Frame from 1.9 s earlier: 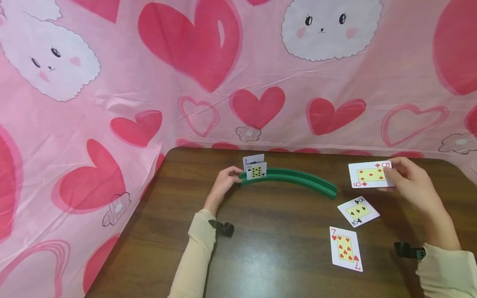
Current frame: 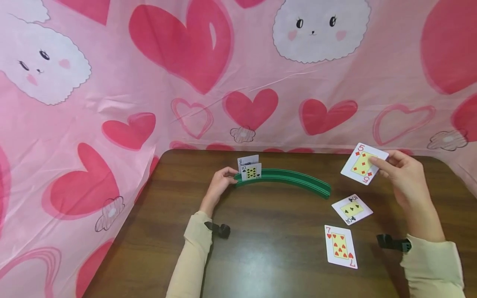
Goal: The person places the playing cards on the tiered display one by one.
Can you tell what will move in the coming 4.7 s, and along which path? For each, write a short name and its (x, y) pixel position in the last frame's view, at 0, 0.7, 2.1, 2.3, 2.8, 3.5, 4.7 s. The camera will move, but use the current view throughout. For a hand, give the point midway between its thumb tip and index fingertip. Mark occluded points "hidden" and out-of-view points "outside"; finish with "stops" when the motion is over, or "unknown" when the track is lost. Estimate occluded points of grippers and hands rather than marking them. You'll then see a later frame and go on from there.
five of diamonds card: (364, 164) (364, 150) (325, 137) (317, 140) (303, 145) (291, 153) (283, 164)
right hand: (378, 158) (378, 144) (338, 130) (330, 133) (312, 140) (299, 149) (290, 160)

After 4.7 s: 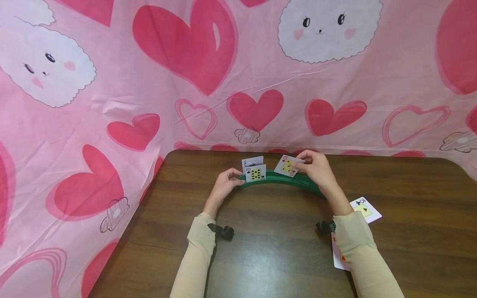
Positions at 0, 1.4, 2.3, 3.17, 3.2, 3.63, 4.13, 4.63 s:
right hand: (295, 163) (289, 168) (286, 170) (285, 171) (285, 172) (294, 167) (346, 177) (380, 207)

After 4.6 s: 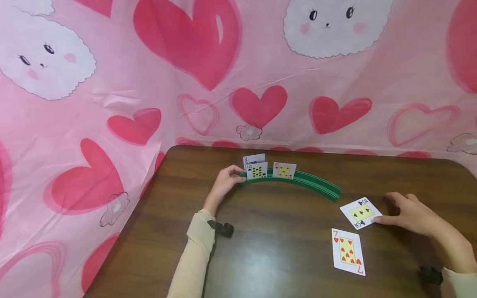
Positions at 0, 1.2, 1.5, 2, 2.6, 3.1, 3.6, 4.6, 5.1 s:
three of clubs card: (361, 213) (361, 212) (361, 213) (359, 211) (361, 208) (365, 206) (389, 177) (389, 143) (378, 128)
right hand: (383, 207) (370, 211) (368, 214) (371, 212) (373, 209) (379, 206) (400, 182) (396, 144) (389, 129)

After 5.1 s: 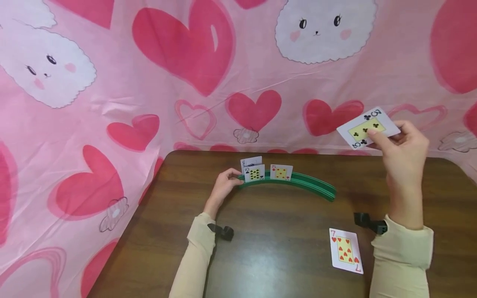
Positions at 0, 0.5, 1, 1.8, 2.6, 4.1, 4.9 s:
three of clubs card: (367, 128) (362, 121) (349, 126) (340, 131) (339, 135) (336, 147) (333, 152)
right hand: (379, 129) (372, 120) (358, 123) (347, 127) (345, 133) (342, 139) (339, 141)

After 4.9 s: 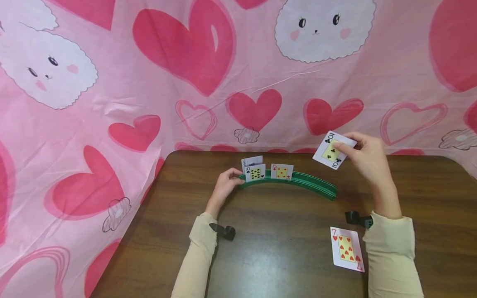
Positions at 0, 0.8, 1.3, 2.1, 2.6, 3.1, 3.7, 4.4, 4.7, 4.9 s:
three of clubs card: (334, 151) (330, 154) (323, 159) (315, 167) (309, 173) stops
right hand: (340, 140) (333, 144) (325, 151) (315, 162) (310, 168) (308, 169) (308, 173) (309, 176) stops

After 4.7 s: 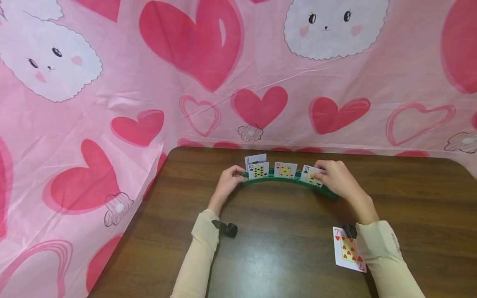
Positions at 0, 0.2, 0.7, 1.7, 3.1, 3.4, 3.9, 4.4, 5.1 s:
seven of hearts card: (349, 249) (349, 249) (349, 249) (349, 249) (334, 227) (338, 225) (346, 218) (361, 203) (383, 179)
right hand: (314, 177) (314, 177) (314, 176) (332, 180) (337, 220) (340, 217) (351, 211) unknown

